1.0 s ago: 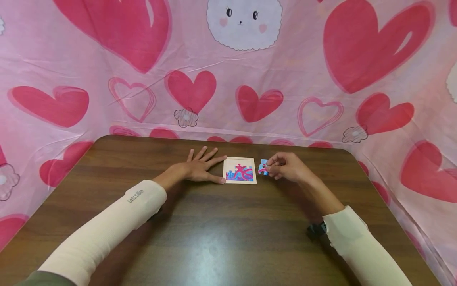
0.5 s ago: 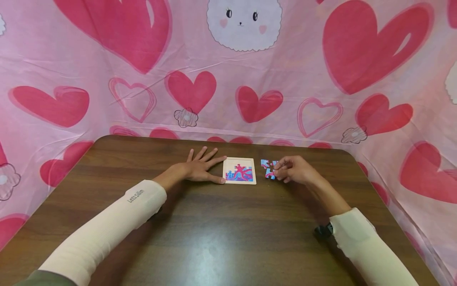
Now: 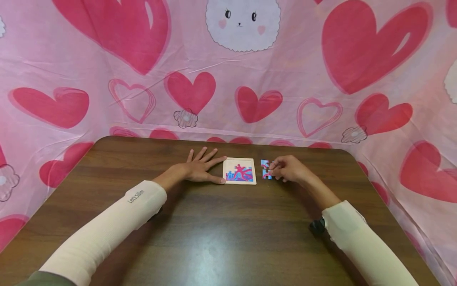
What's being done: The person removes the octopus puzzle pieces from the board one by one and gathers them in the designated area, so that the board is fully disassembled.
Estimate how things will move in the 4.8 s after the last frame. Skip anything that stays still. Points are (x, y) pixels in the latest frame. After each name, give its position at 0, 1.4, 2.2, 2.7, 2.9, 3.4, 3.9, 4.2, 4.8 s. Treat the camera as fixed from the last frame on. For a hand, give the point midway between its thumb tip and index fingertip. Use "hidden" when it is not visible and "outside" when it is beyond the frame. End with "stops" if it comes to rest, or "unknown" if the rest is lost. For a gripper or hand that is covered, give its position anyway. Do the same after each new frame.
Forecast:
right hand: (271, 173) (260, 169) (243, 171) (242, 172) (242, 173) (242, 172) (244, 168) stops

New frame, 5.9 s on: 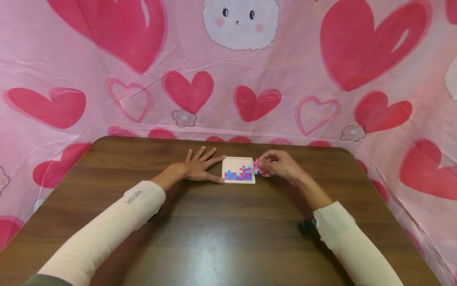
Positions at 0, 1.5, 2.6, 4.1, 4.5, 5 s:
pink octopus center puzzle piece: (258, 166) (281, 173) (280, 173) hidden hidden hidden
right hand: (259, 164) (283, 171) (281, 171) (251, 173) stops

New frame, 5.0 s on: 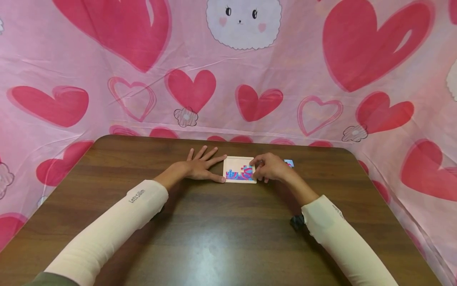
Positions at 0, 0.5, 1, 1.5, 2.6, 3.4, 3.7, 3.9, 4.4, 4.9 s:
pink and blue striped puzzle piece: (248, 168) (247, 169) (248, 169) (246, 168) (255, 166) (279, 166) (286, 169) (289, 171) (293, 174) (293, 174)
right hand: (251, 173) (251, 173) (251, 172) (251, 175) (258, 167) (280, 167) (286, 169) (290, 169) (298, 172) (298, 173)

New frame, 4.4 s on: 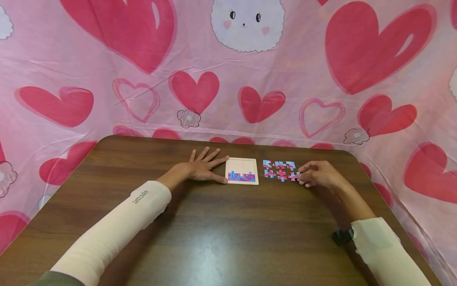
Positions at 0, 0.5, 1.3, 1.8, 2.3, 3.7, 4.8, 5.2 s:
right hand: (300, 174) (300, 175) (294, 168) (276, 167) (257, 171) (238, 179) stops

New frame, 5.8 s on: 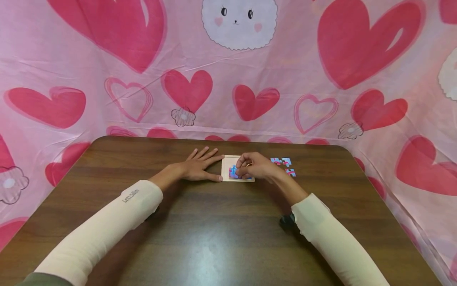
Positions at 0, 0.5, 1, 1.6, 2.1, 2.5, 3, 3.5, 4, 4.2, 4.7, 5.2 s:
blue and purple corner puzzle piece: (233, 172) (237, 170) (251, 171) (264, 179) (266, 181) stops
right hand: (236, 171) (241, 170) (255, 170) (268, 178) (270, 180) (269, 181) (263, 176) (250, 174) (242, 174) stops

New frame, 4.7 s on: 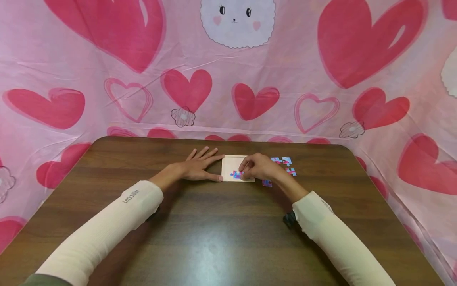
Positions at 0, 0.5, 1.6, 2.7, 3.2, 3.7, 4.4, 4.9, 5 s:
blue and purple edge puzzle piece: (237, 174) (237, 173) (241, 172) (263, 174) (278, 181) stops
right hand: (241, 176) (242, 175) (244, 170) (268, 172) (283, 179) (285, 180) (283, 179) (269, 176) (265, 176)

